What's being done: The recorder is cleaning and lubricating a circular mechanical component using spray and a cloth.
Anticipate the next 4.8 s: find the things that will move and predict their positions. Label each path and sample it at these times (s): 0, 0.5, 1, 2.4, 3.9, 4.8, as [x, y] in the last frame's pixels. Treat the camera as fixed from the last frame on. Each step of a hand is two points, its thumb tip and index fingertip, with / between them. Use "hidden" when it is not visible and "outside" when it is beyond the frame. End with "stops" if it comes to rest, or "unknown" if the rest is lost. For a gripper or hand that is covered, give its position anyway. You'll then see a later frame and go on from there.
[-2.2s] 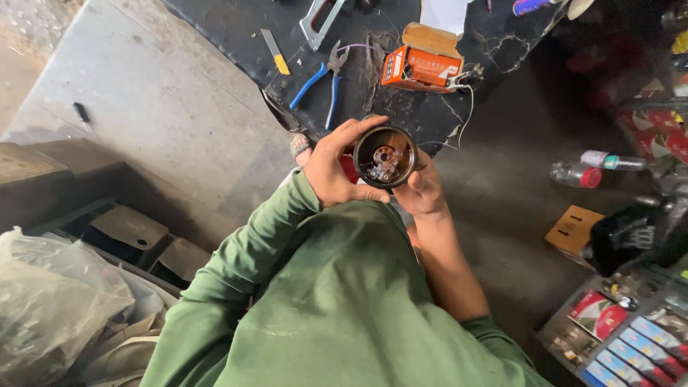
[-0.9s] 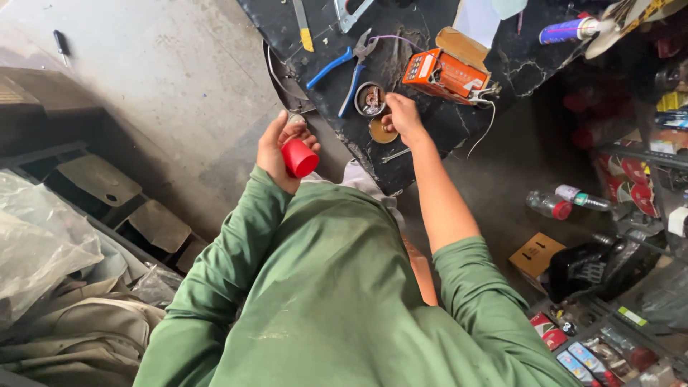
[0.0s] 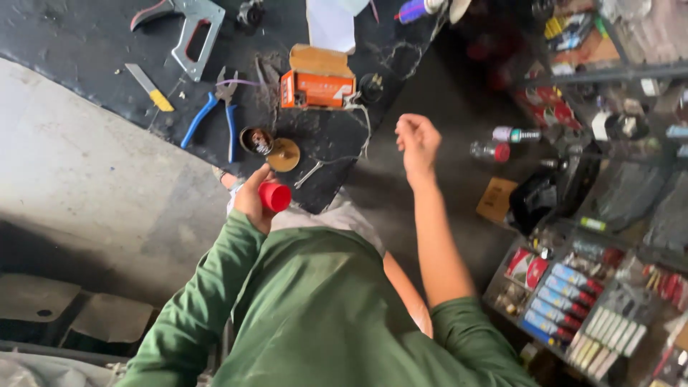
red plastic cap: [275, 196] [356, 222] hidden hidden hidden hidden
blue spray can: [415, 10] [416, 25] [395, 149] [314, 223] [323, 275] [324, 235]
thin red spray straw: hidden [405, 22] [388, 115] [344, 165] [360, 221] [362, 261]
white spray nozzle: hidden hidden hidden [325, 219] [312, 240] [324, 253]
left hand: [263, 167]/[271, 172] [345, 195]/[345, 193] [414, 182]/[387, 144] [319, 249]/[303, 222] [326, 291]/[318, 265] [329, 252]/[306, 236]
right hand: [401, 122]/[400, 120] [425, 22]/[425, 8] [405, 136]/[400, 134] [325, 205]/[324, 205] [319, 228]/[310, 219] [322, 267]/[316, 250]

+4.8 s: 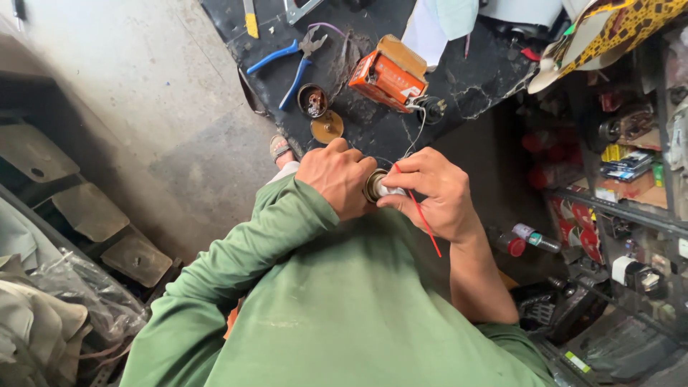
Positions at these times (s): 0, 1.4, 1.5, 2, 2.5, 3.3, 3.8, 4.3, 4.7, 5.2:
red plastic cap: hidden [359, 142] [359, 140] [364, 153] [430, 167] [467, 70] [460, 58] stops
blue spray can: [376, 186] [378, 164] [378, 164] [380, 171] [409, 179] [443, 73] [436, 61] stops
thin red spray straw: [420, 213] [446, 211] [444, 212] [446, 240] [493, 191] hidden hidden hidden hidden hidden
left hand: [375, 204]/[361, 178] [406, 103]/[398, 125] [403, 99]/[406, 129] [405, 117]/[405, 144] [539, 215]/[543, 133] [422, 205]/[402, 174] [350, 187]/[346, 158] [217, 62]/[253, 89] [139, 27]/outside outside
right hand: [376, 204]/[386, 180] [403, 184]/[440, 163] [405, 183]/[441, 163] [414, 193]/[447, 177] [460, 205]/[439, 175] [478, 82]/[496, 74] [477, 106]/[476, 117] [208, 123]/[246, 66] outside outside

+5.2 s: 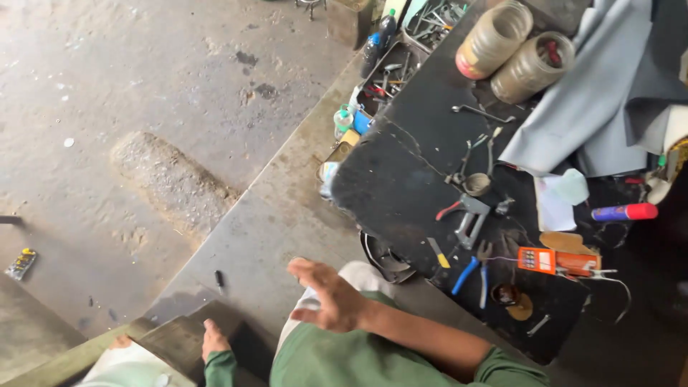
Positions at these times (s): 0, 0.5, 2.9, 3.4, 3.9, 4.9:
dirty gray-white cloth rag: hidden hidden outside outside [416, 36] [287, 276]
left hand: [207, 320]/[218, 328] [222, 277]/[231, 289] unknown
right hand: [294, 315]/[293, 268] [232, 251]/[222, 223] outside outside [327, 69]/[322, 73] [292, 278]/[292, 283]

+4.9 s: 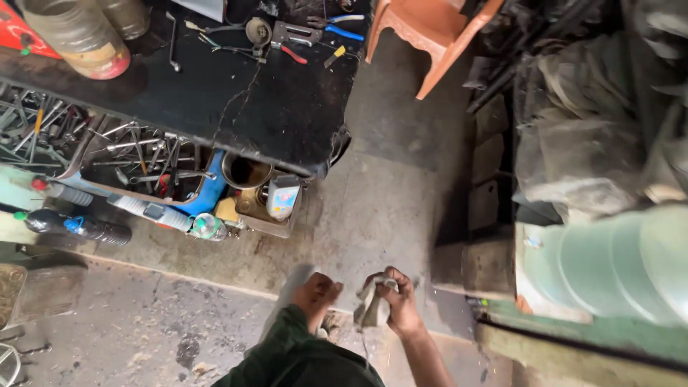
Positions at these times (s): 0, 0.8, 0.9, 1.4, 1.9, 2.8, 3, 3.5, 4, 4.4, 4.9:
round dark metal housing: hidden [354, 30] [354, 30] [354, 30] outside outside outside outside outside outside outside
dirty gray-white cloth rag: [372, 298] [409, 181] [426, 163] outside outside outside outside outside outside outside outside
left hand: [339, 289]/[329, 290] [346, 77]/[329, 51] [352, 55]/[329, 17] [396, 7]/outside outside outside outside outside outside outside outside
right hand: [374, 291]/[379, 289] [402, 200]/[393, 194] [430, 178]/[427, 168] outside outside outside outside outside outside outside outside

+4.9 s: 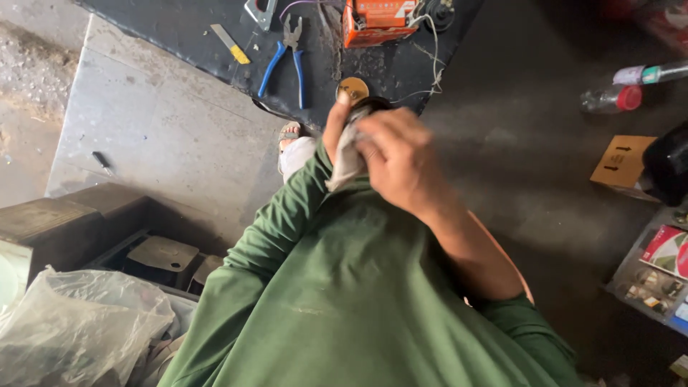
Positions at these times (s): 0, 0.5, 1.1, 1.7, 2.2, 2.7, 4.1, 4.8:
round dark metal housing: [371, 110] [364, 130] [330, 135] [340, 139] [325, 126] [320, 123] [323, 133] [333, 173]
dirty gray-white cloth rag: [347, 156] [362, 166] [356, 180] [313, 155] [285, 165] [268, 172] [284, 214] [300, 191]
left hand: [343, 98]/[373, 113] [335, 114]/[357, 114] [273, 115]/[341, 116] [306, 136]/[324, 112] [298, 126]/[274, 113] [287, 133]/[276, 118] [236, 85]/[301, 90] [225, 168]/[304, 136]
right hand: [369, 134]/[370, 120] [362, 159]/[352, 154] [375, 156]/[369, 146] [325, 122]/[323, 118] [296, 146]/[293, 145] [285, 134]/[284, 130] [316, 207]/[323, 187] [318, 165]/[307, 145]

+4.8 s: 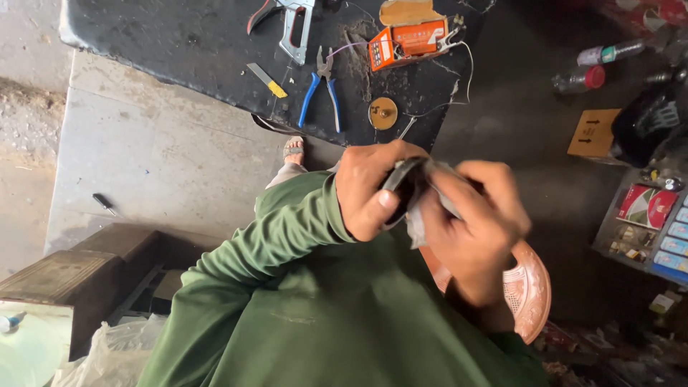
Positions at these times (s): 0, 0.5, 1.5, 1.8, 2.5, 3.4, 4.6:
round dark metal housing: [403, 187] [386, 177] [392, 178] [381, 178] [388, 188] [390, 178] [389, 159]
dirty gray-white cloth rag: [421, 210] [391, 209] [401, 204] [403, 199] [479, 209] [433, 179] [403, 175]
left hand: [391, 197]/[423, 159] [380, 180]/[394, 155] [390, 175]/[391, 162] [385, 180]/[380, 158] [372, 140]/[414, 166] [383, 126]/[416, 157] [395, 189]/[392, 122]
right hand: [432, 184]/[434, 168] [399, 185]/[395, 168] [403, 177]/[404, 170] [413, 174]/[422, 169] [498, 208]/[519, 187] [448, 187]/[442, 176] [393, 169]/[398, 167]

